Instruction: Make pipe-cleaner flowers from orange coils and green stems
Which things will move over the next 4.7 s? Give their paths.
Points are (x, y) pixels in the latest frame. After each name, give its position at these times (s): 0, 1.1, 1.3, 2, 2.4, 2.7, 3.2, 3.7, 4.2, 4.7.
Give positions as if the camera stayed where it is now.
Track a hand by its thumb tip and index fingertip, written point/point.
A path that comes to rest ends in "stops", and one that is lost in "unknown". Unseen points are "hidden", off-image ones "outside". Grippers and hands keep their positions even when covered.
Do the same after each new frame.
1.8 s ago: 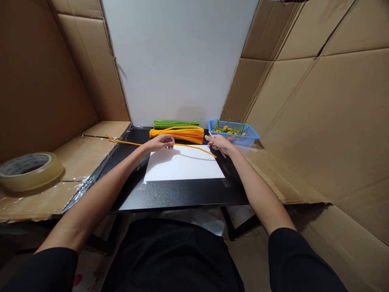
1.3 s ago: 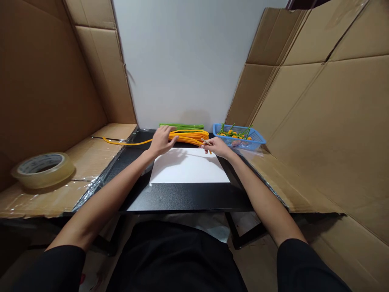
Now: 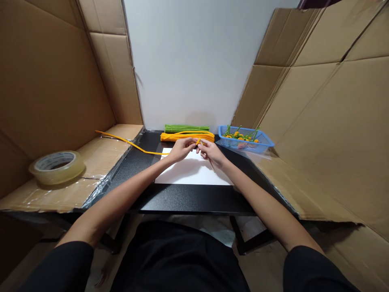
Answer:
orange pipe cleaner: (147, 152) (150, 151) (149, 150) (152, 152) (153, 146) (151, 143) (149, 141) (161, 134) (170, 130) (183, 127)
left hand: (198, 144)/(198, 145) (197, 139)/(196, 142) (199, 139)/(196, 143) (201, 140)/(198, 142) (203, 144)/(199, 145) (200, 151)/(198, 151) (196, 153)/(199, 153) (193, 145)/(196, 143) (198, 144)/(200, 139) (199, 147)/(200, 145)
right hand: (196, 143)/(194, 144) (203, 135)/(198, 140) (204, 134)/(201, 140) (204, 135)/(205, 141) (204, 141)/(207, 146) (200, 154)/(203, 154) (192, 159)/(196, 155) (196, 146)/(198, 150) (200, 142)/(202, 146) (201, 143)/(201, 145)

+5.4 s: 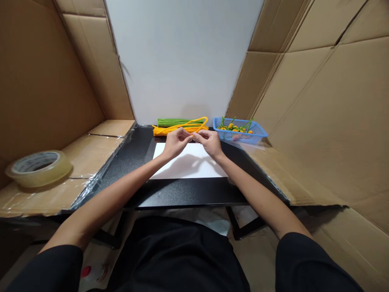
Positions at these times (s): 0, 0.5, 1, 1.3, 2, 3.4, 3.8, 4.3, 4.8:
orange pipe cleaner: (190, 122) (194, 115) (176, 110) (158, 171) (161, 194) (170, 200) (174, 201) (174, 204) (175, 208)
thin wooden stick: (199, 138) (199, 139) (201, 142) (201, 131) (200, 135) (204, 130) (205, 132) (205, 129) (208, 132)
left hand: (196, 136)/(189, 138) (191, 136)/(188, 138) (191, 134)/(185, 136) (187, 128)/(182, 132) (188, 133)/(188, 135) (188, 134)/(185, 145) (191, 136)/(186, 145) (196, 136)/(191, 144) (190, 137)/(189, 138)
right hand: (192, 133)/(193, 139) (189, 138)/(190, 136) (192, 139)/(191, 141) (186, 139)/(188, 142) (187, 139)/(190, 137) (186, 141)/(190, 138) (188, 144)/(188, 138) (191, 138)/(192, 137) (191, 137)/(191, 136)

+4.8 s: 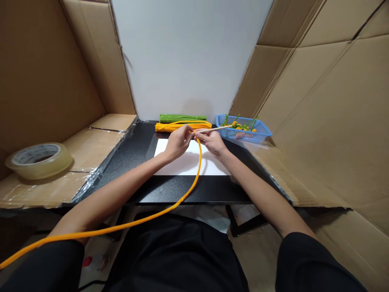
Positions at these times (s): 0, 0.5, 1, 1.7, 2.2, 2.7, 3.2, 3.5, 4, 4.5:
orange pipe cleaner: (176, 204) (174, 202) (173, 192) (172, 192) (172, 196) (171, 193) (172, 193) (173, 193) (170, 194) (170, 198)
thin wooden stick: (211, 129) (210, 127) (210, 125) (208, 128) (208, 128) (210, 127) (206, 124) (206, 125) (202, 127) (206, 128)
left hand: (193, 133)/(192, 134) (193, 132)/(192, 133) (195, 135)/(192, 142) (193, 137)/(189, 140) (194, 127)/(191, 135) (194, 131)/(192, 134) (192, 135)/(192, 139) (193, 140)/(193, 138) (193, 139)/(193, 138) (196, 139)/(193, 134)
right hand: (194, 133)/(194, 132) (191, 139)/(193, 133) (191, 141)/(193, 135) (195, 141)/(193, 134) (194, 138)/(193, 134) (193, 136)/(193, 134) (193, 136)/(193, 131) (195, 138)/(193, 137) (193, 139)/(193, 138) (194, 135)/(196, 136)

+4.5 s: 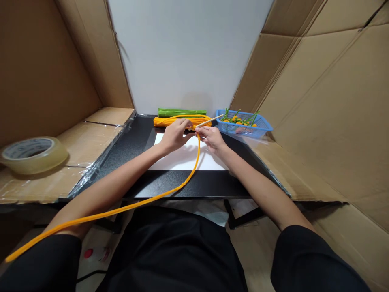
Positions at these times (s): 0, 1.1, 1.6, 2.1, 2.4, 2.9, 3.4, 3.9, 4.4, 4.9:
orange pipe cleaner: (169, 193) (170, 188) (168, 190) (167, 190) (166, 187) (167, 185) (200, 185) stops
left hand: (195, 133)/(193, 128) (195, 130)/(193, 136) (195, 132)/(192, 138) (197, 128)/(193, 138) (193, 131)/(193, 136) (193, 132)/(189, 136) (195, 132)/(189, 135) (194, 133)/(193, 129) (191, 129)/(191, 130) (194, 133)/(193, 137)

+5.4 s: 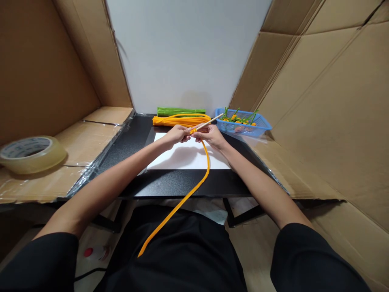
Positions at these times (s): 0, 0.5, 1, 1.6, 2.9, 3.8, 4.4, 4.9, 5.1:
orange pipe cleaner: (199, 183) (204, 183) (199, 181) (199, 180) (198, 180) (196, 175) (197, 174) (196, 171) (197, 169)
left hand: (196, 129)/(191, 137) (198, 128)/(197, 128) (194, 125)/(193, 127) (195, 127)/(191, 127) (193, 135)/(192, 131) (192, 127)/(190, 138) (194, 132)/(192, 133) (191, 127)/(190, 134) (189, 128)/(189, 137)

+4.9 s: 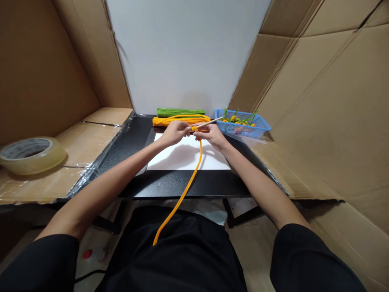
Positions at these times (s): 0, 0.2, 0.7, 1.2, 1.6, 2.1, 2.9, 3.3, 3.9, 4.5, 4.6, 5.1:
orange pipe cleaner: (196, 171) (197, 170) (197, 169) (195, 167) (195, 166) (199, 166) stops
right hand: (193, 135)/(191, 128) (192, 135)/(192, 129) (194, 130)/(195, 130) (191, 136)/(192, 129) (191, 134)/(192, 128) (192, 133)/(193, 130) (192, 133)/(193, 127) (192, 133)/(194, 132) (193, 127)/(198, 128) stops

